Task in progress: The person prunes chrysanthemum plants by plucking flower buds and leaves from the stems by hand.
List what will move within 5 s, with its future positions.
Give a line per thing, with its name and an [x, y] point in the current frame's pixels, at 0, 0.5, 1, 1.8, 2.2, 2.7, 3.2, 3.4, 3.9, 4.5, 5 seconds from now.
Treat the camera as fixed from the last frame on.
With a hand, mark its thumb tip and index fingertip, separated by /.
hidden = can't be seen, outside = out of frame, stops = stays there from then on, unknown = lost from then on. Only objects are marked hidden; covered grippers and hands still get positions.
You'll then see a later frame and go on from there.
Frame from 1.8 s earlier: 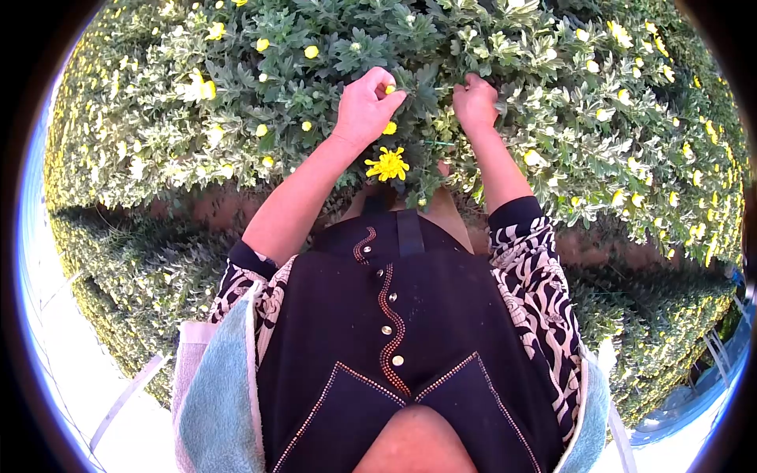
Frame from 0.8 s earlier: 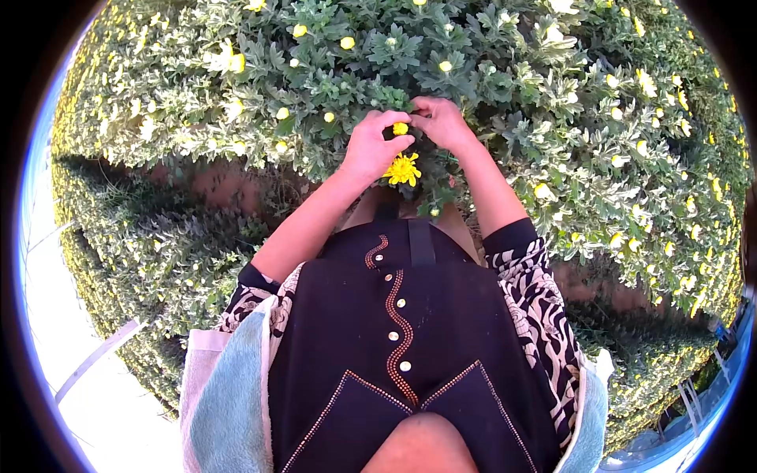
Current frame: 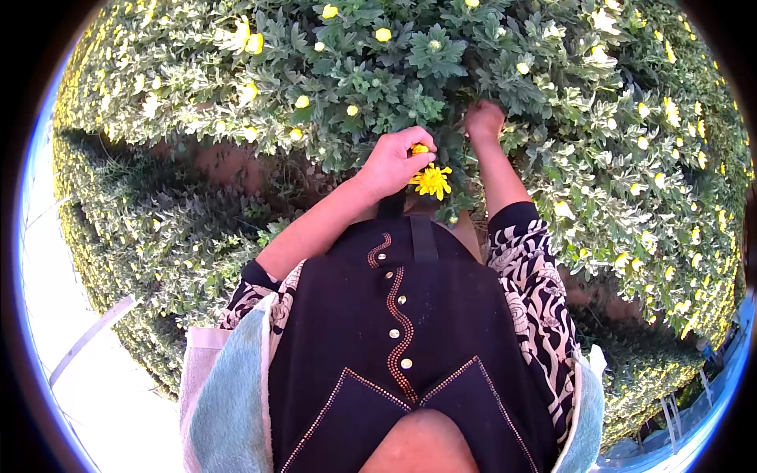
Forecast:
small bunch of green chrysanthemum leaves: hidden [424, 109] [410, 95] [386, 70] [402, 67] [386, 65] [373, 73] [384, 70] [384, 66] [387, 75] [407, 79]
left hand: [431, 159]/[430, 150] [407, 123]/[400, 108] [409, 130]/[410, 127] [345, 86]/[343, 76] [341, 86]/[338, 77] [336, 87]/[338, 80] [354, 77]/[358, 76] [349, 86]/[351, 79] [343, 84]/[342, 82] [357, 78]/[362, 69] [340, 88]/[343, 79]
right hand: [468, 108]/[469, 112] [417, 122]/[406, 95] [448, 104]/[456, 108] [350, 87]/[352, 74] [364, 68]/[372, 69] [358, 77]/[359, 67] [346, 90]/[349, 80] [356, 85]/[358, 74] [355, 80]/[358, 75] [358, 91]/[360, 86] [373, 83]/[373, 72]

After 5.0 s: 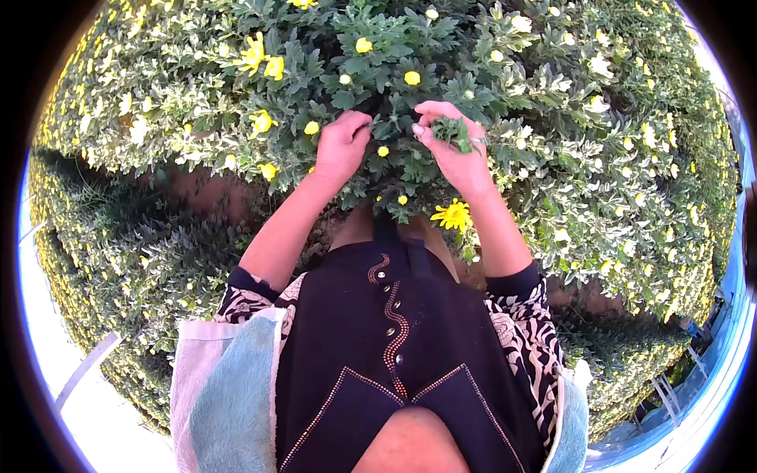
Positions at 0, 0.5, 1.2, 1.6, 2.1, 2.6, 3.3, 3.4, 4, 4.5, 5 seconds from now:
bunch of green chrysanthemum shoots and leaves: hidden hidden hidden hidden [385, 21] [367, 23] [384, 29] [391, 30] [386, 29] [376, 29] [382, 23]
left hand: [367, 127]/[369, 118] [277, 213]/[269, 199] [365, 59]/[356, 42] [350, 63]/[348, 59] [348, 70]/[352, 64] [334, 44]/[328, 31] [341, 42]/[339, 38] [339, 41]/[338, 36] [347, 45]/[346, 43] [333, 49]/[334, 40] [345, 31]/[348, 24]
right hand: [417, 132]/[419, 121] [506, 281]/[513, 255] [379, 52]/[380, 38] [405, 39]/[406, 44] [352, 38]/[367, 18] [346, 32]/[349, 33] [365, 46]/[379, 41] [367, 45]/[375, 40] [358, 36]/[363, 30] [351, 38]/[356, 34] [355, 29]/[361, 23]

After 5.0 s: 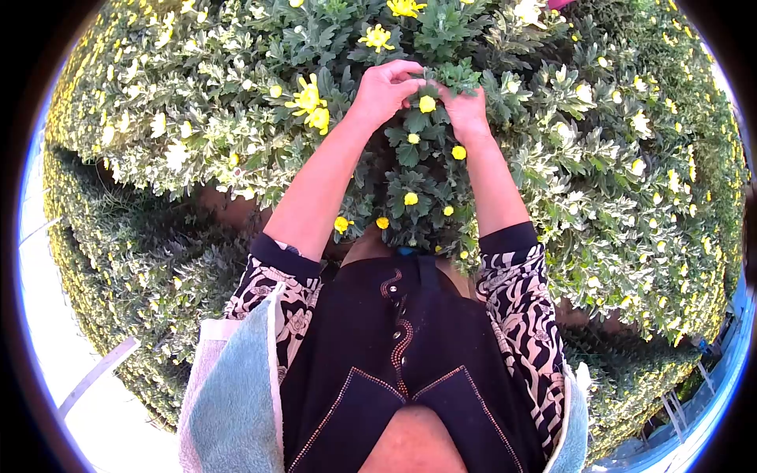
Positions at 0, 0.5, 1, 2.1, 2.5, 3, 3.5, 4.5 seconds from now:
bunch of green chrysanthemum shoots and leaves: [458, 78] [461, 69] [460, 21] [464, 55] [463, 70] [486, 83] [498, 95] [468, 60]
left hand: [420, 82]/[423, 73] [405, 73]/[404, 71] [409, 39]/[406, 27] [420, 71]/[424, 64] [417, 76]/[421, 66] [404, 73]/[409, 69] [406, 77]/[410, 74] [426, 63]/[426, 50]
right hand: [431, 81]/[436, 74] [438, 73]/[442, 66] [433, 31]/[436, 31] [446, 61]/[444, 58] [439, 84]/[441, 74] [462, 83]/[463, 84] [464, 90]/[470, 82] [430, 59]/[440, 45]

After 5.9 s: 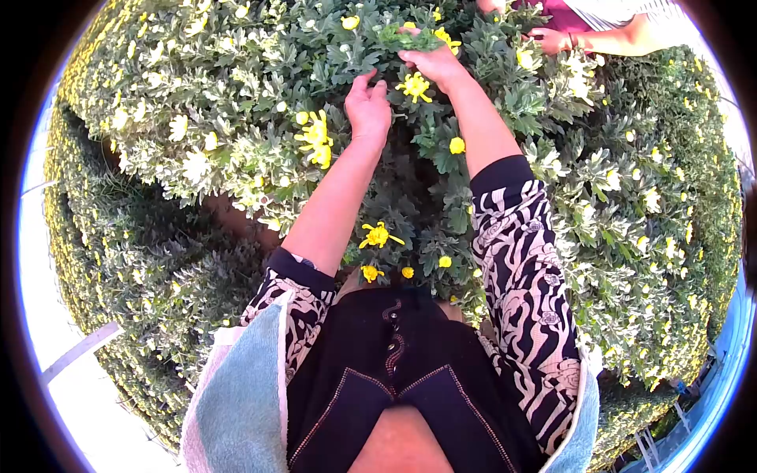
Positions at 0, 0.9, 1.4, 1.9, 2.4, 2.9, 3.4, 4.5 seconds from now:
bunch of green chrysanthemum shoots and leaves: [408, 40] [411, 76] [539, 145] [649, 252] [669, 175] [665, 171] [687, 318] hidden
left hand: [385, 82]/[380, 70] [389, 90]/[387, 79] [388, 116]/[385, 105] [331, 234]/[332, 222] [307, 353]/[306, 351] [317, 370]/[316, 367] [296, 305]/[292, 297] [277, 283]/[278, 280]
right hand: [396, 53]/[395, 34] [392, 86]/[393, 77] [449, 100]/[450, 99] [633, 232]/[642, 223] [665, 154]/[667, 163] [662, 152]/[664, 161] [669, 313]/[674, 287] [468, 344]/[481, 333]

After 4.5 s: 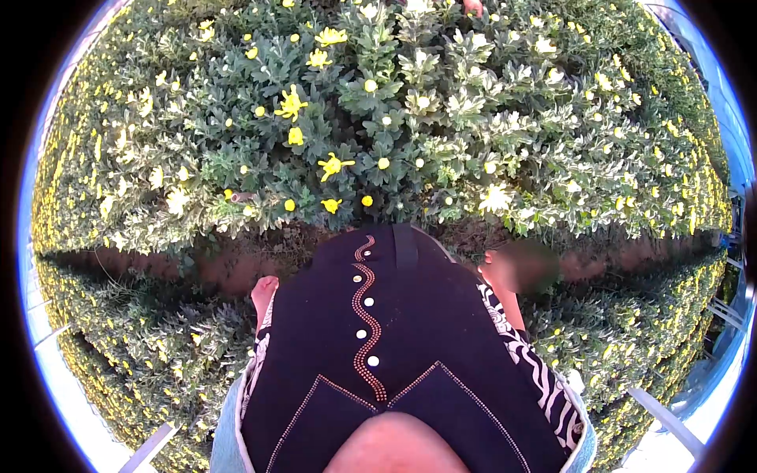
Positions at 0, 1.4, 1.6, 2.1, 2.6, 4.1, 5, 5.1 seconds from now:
left hand: [276, 281]/[276, 279] [428, 193]/[433, 189] [432, 186]/[431, 180] [443, 192]/[446, 184] [450, 204]/[451, 192] [453, 181]/[447, 177] [449, 191]/[449, 191] [450, 185]/[451, 184]
right hand: [478, 267]/[486, 252] [472, 178]/[471, 169] [480, 175]/[478, 163] [484, 218]/[476, 197] [467, 196]/[466, 188] [442, 183]/[452, 175] [444, 222]/[445, 218] [450, 225]/[452, 221]

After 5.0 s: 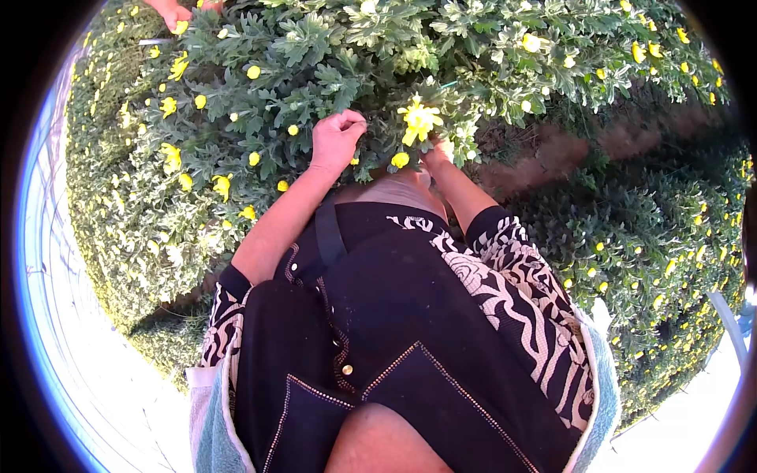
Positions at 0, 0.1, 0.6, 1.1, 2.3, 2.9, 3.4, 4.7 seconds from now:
left hand: [363, 126]/[363, 126] [360, 119]/[360, 117] [347, 139]/[346, 126] [316, 178]/[320, 169] [285, 222]/[288, 216] [270, 230]/[272, 225] [247, 218]/[235, 195] [241, 220]/[241, 213]
right hand: [412, 146]/[415, 139] [423, 146]/[425, 139] [477, 104]/[472, 103] [475, 106]/[482, 108] [482, 89]/[474, 81] [421, 188]/[423, 180] [268, 195]/[259, 184] [342, 186]/[351, 178]

